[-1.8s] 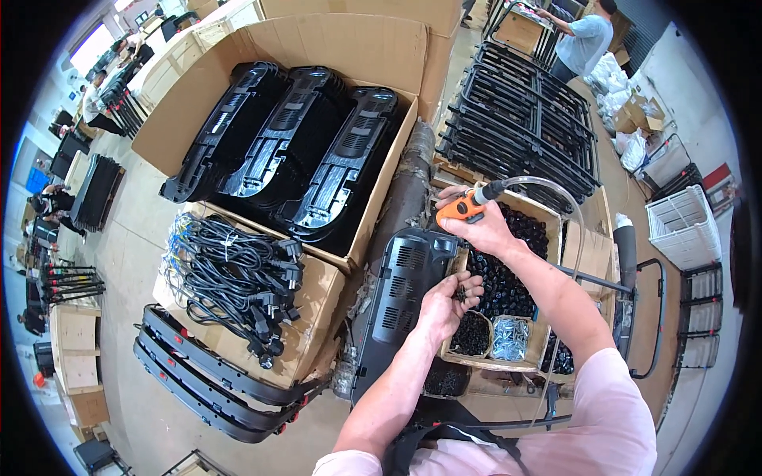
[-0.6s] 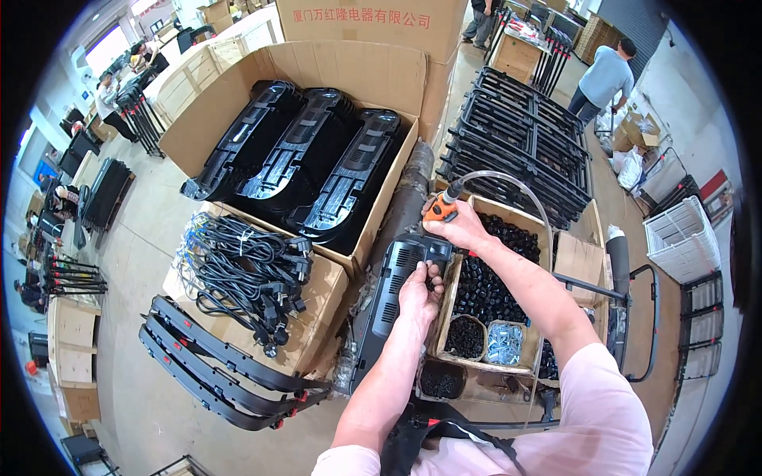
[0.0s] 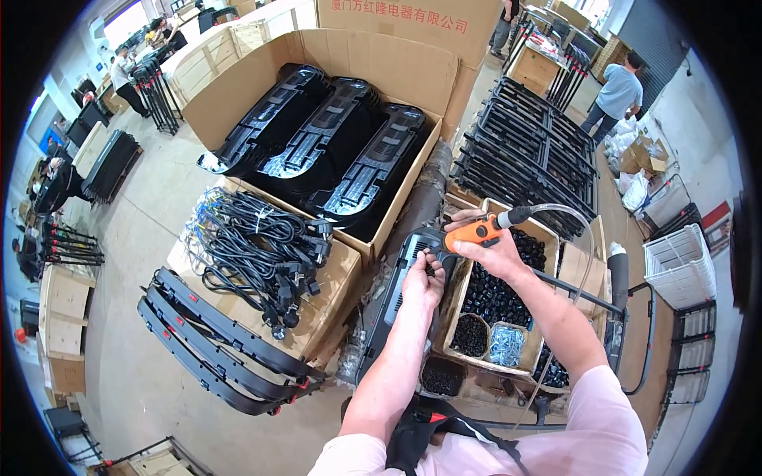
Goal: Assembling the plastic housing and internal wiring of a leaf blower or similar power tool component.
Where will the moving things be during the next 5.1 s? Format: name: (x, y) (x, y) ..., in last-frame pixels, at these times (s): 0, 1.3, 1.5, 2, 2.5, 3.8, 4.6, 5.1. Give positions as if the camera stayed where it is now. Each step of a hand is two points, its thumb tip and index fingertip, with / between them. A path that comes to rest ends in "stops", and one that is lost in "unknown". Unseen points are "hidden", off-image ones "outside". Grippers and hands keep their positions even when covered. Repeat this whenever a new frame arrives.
orange pneumatic screwdriver: (475, 233) (424, 225) (424, 227) (502, 259) (590, 324) (530, 300) stops
handful of short black screws: (430, 270) (442, 346) (436, 352) (435, 372) hidden hidden hidden hidden
small black plastic wheel: hidden hidden hidden hidden hidden hidden (470, 326) (465, 352)
left hand: (418, 250)/(427, 250) (439, 330)/(448, 329) (434, 335)/(442, 334) (441, 354)/(447, 357) (461, 366)/(456, 369) (453, 294)/(454, 287) (468, 325)/(472, 322) (461, 353)/(466, 348)
right hand: (457, 245)/(457, 218) (413, 241)/(414, 227) (413, 242)/(414, 226) (471, 267)/(479, 239) (566, 325)/(572, 305) (510, 303)/(515, 299) (494, 341)/(497, 337) (496, 346)/(494, 338)

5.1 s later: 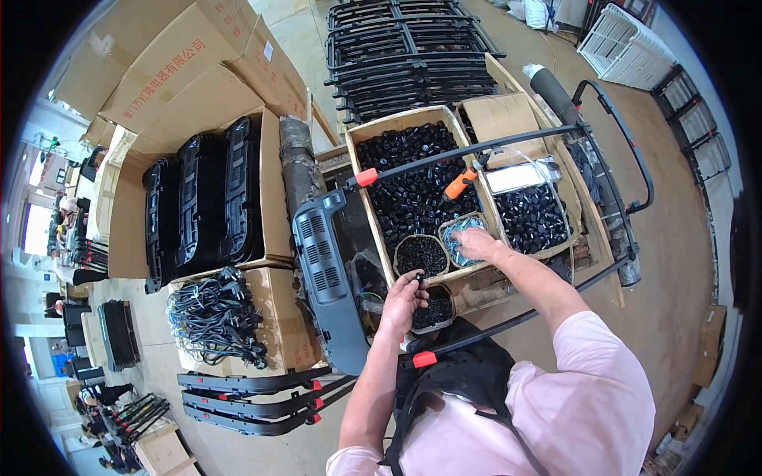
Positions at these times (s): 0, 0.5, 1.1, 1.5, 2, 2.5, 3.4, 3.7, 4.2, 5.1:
small black plastic wheel: (420, 277) (418, 285) (417, 286) (396, 296) (356, 318) (330, 330) (328, 332) stops
small black plastic wheel: hidden hidden hidden hidden hidden hidden hidden hidden (338, 333) (305, 244)
silver metal axle pin: hidden (456, 235) (421, 277) (404, 293) hidden hidden hidden hidden hidden hidden
left hand: (415, 281)/(421, 272) (415, 288)/(421, 280) (413, 290)/(421, 281) (393, 295)/(401, 291) (357, 331)/(366, 323) (332, 359)/(338, 351) (335, 348)/(337, 336) (326, 348)/(330, 339) (338, 334)/(347, 322) (339, 311)/(360, 300)
right hand: (463, 246)/(458, 239) (454, 245)/(452, 239) (427, 277)/(423, 270) (407, 300)/(400, 286) (365, 323)/(360, 308) (339, 333)/(337, 320) (340, 333)/(339, 324) (337, 330)/(336, 319) (346, 319)/(343, 316) (314, 249)/(309, 238)

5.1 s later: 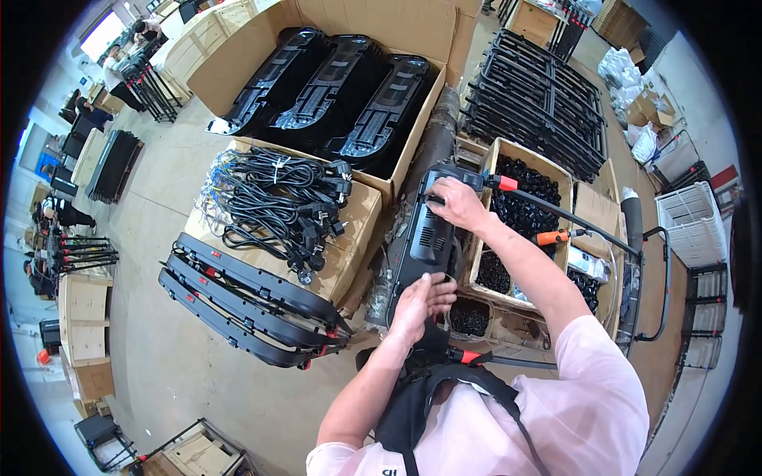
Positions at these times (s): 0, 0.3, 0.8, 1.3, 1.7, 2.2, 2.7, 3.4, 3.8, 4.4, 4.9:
orange pneumatic screwdriver: (551, 238) (551, 238) (551, 238) (551, 238) (551, 238) (551, 238) (550, 236) (536, 236) (569, 244) (526, 230) (519, 224)
handful of black screws: hidden hidden hidden hidden hidden (485, 272) (489, 272) (485, 285) (480, 270) (462, 250) (460, 246)
left hand: (426, 274)/(442, 276) (425, 293)/(439, 293) (438, 296)/(448, 296) (476, 275)/(480, 279) (487, 253)/(481, 259) (476, 253)/(485, 264) (490, 256)/(496, 260) (488, 274)/(490, 271) (476, 249)/(484, 253) (453, 229)/(464, 231) (452, 225)/(462, 225)
right hand: (431, 207)/(432, 195) (422, 204)/(419, 193) (472, 230)/(474, 225) (486, 289)/(480, 278) (479, 281)/(481, 281) (496, 275)/(489, 267) (528, 240)/(530, 242) (520, 239)/(529, 226) (551, 244)/(557, 227) (507, 235)/(517, 213) (502, 230)/(511, 209)

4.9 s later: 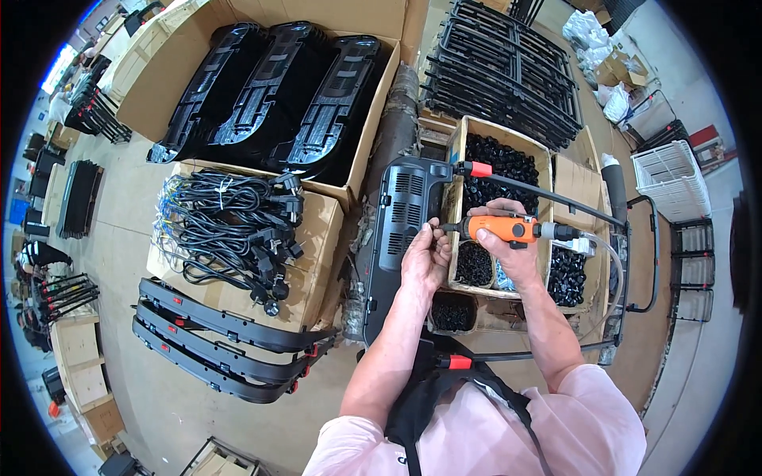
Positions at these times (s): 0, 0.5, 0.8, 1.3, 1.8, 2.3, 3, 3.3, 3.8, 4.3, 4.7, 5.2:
orange pneumatic screwdriver: (500, 228) (482, 206) (446, 176) (432, 168) (410, 162) (419, 177) (456, 200) (447, 196) (427, 189) (414, 180) (461, 273) (459, 292)
handful of black screws: (435, 245) (436, 247) (446, 266) (438, 268) (428, 270) (411, 251) (401, 238) (412, 238) (409, 265) (406, 291) (403, 311) (403, 318)
left hand: (423, 224)/(434, 222) (426, 226)/(441, 223) (439, 244)/(451, 247) (439, 246)/(451, 247) (425, 244)/(434, 242) (395, 226)/(410, 223) (384, 220)/(398, 214) (402, 223)/(414, 218) (443, 266)/(456, 272) (419, 287)/(431, 284) (391, 288)/(407, 286) (389, 292)/(403, 286)
right hand: (480, 233)/(489, 205) (460, 209)/(471, 182) (422, 184)/(432, 157) (409, 179)/(417, 151) (392, 180)/(394, 158) (400, 190)/(402, 162) (432, 213)/(436, 180) (423, 209)/(428, 176) (404, 203)/(408, 173) (395, 200)/(397, 173) (440, 288)/(441, 249) (436, 308)/(440, 270)

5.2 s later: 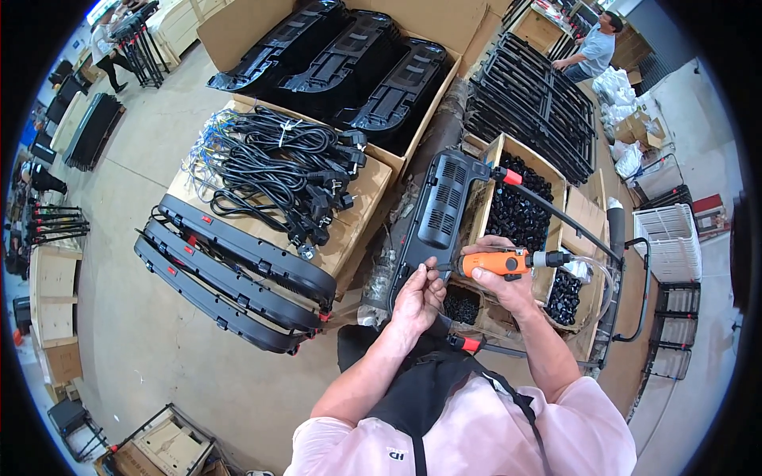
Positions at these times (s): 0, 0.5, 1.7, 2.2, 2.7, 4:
orange pneumatic screwdriver: (495, 263) (466, 261) (473, 285) (469, 289) (462, 291) (544, 339)
handful of black screws: (426, 293) hidden (412, 305) (409, 306) hidden hidden
left hand: (418, 265)/(433, 262) (424, 282)/(438, 275) (403, 279)/(417, 278) (402, 282)/(415, 277) (405, 282)/(417, 274) (412, 290)/(418, 281)
right hand: (475, 273)/(480, 242) (445, 271)/(451, 240) (453, 294)/(459, 261) (449, 299)/(456, 267) (440, 300)/(448, 269) (531, 345)/(540, 321)

